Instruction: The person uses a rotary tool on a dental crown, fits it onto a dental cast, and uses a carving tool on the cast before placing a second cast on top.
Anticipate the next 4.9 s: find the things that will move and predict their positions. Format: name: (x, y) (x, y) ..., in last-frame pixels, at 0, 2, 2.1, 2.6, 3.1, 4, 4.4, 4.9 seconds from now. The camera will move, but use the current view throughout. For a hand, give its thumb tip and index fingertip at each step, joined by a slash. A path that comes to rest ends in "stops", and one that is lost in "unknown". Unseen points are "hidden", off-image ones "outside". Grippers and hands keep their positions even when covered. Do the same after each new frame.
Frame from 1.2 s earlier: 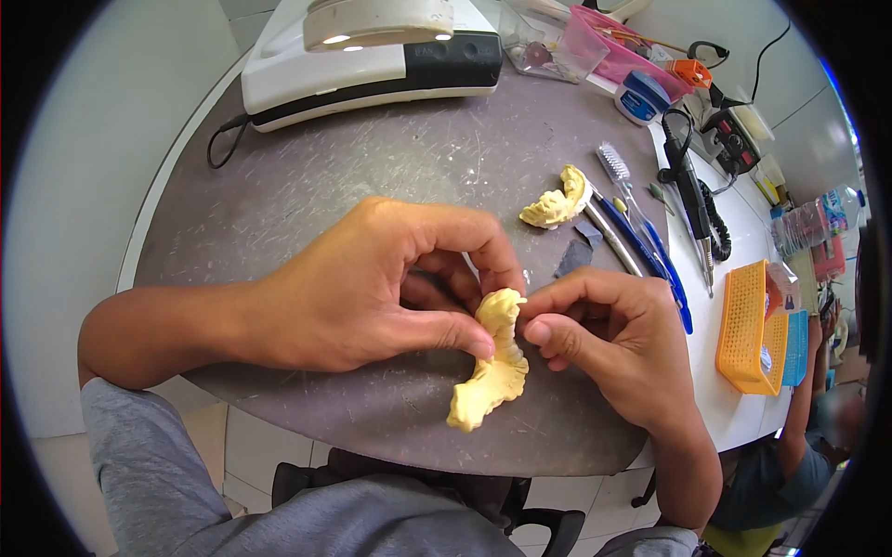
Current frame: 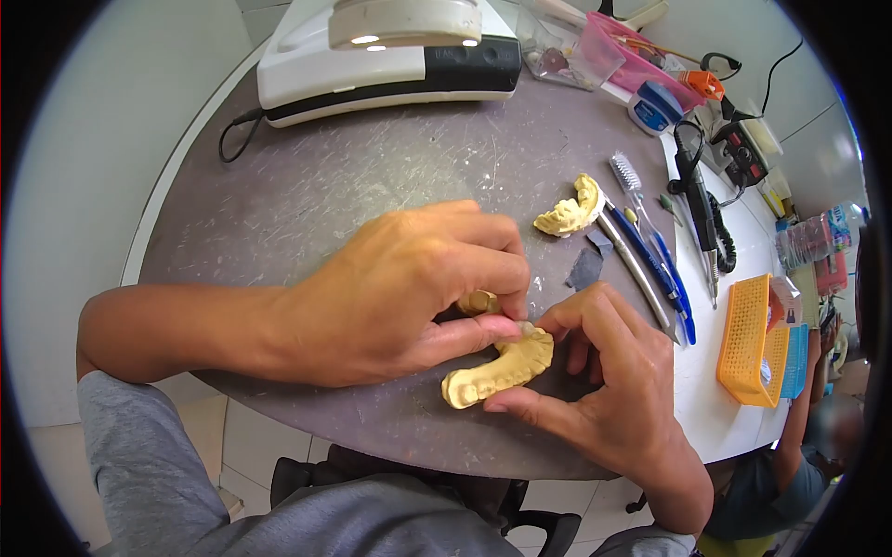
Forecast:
small tooth-colored dental crown: (525, 330) (504, 318) (504, 318) (502, 318) (500, 317) (508, 318) stops
right hand: (487, 410)/(547, 334) (488, 404)/(544, 333) (489, 404)/(546, 334) (490, 404)/(545, 330) (509, 335)/(528, 319) (516, 339)/(534, 322) (517, 341)/(541, 324) (522, 338)/(545, 320)

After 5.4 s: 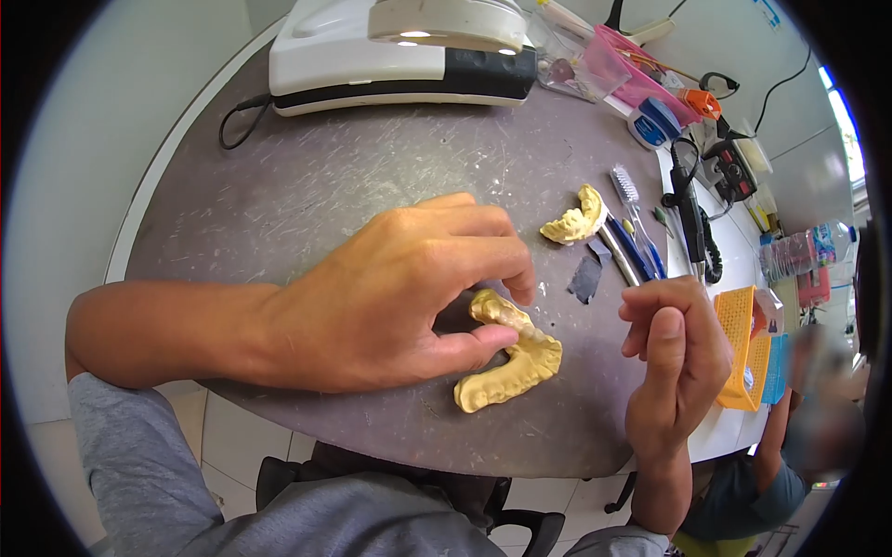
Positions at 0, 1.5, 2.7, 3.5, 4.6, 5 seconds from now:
yellow full-arch dental cast: (524, 356) (524, 356) (512, 235) (536, 240) (656, 328) (774, 361)
left hand: (497, 336)/(515, 300) (469, 365)/(503, 279) (440, 256)/(486, 193) (459, 301)/(557, 176) (460, 302)/(535, 148) (462, 300)/(556, 192)
right hand: (649, 303)/(632, 305) (681, 400)/(656, 395) (608, 348)/(622, 288) (554, 336)/(578, 287) (654, 380)/(674, 349) (772, 379)/(781, 367)

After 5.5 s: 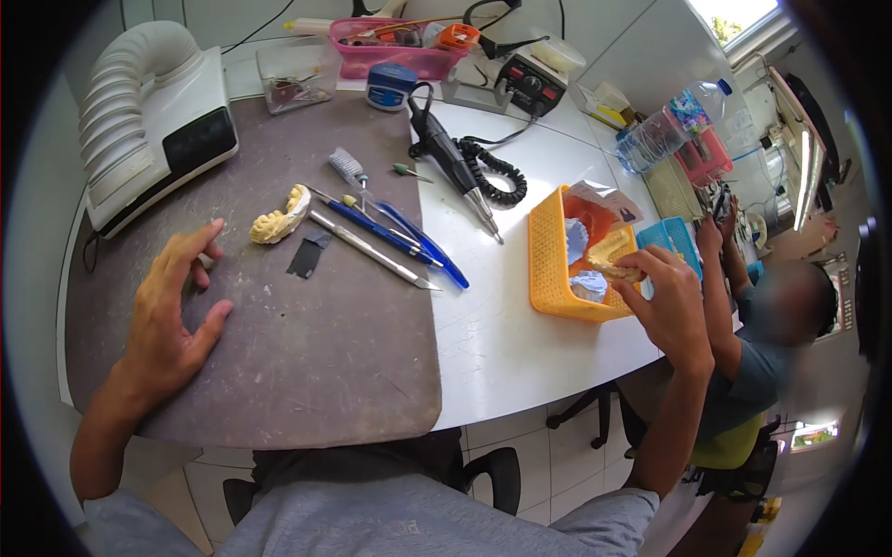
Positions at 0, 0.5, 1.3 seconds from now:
yellow full-arch dental cast: (610, 256) (523, 270) (298, 288)
small yellow partial dental cast: (282, 220) (288, 214) (308, 212)
left hand: (219, 310)/(219, 224) (280, 228)/(289, 162) (295, 242)/(312, 161)
right hand: (622, 283)/(626, 267) (551, 309)/(556, 281) (336, 230)/(321, 186)

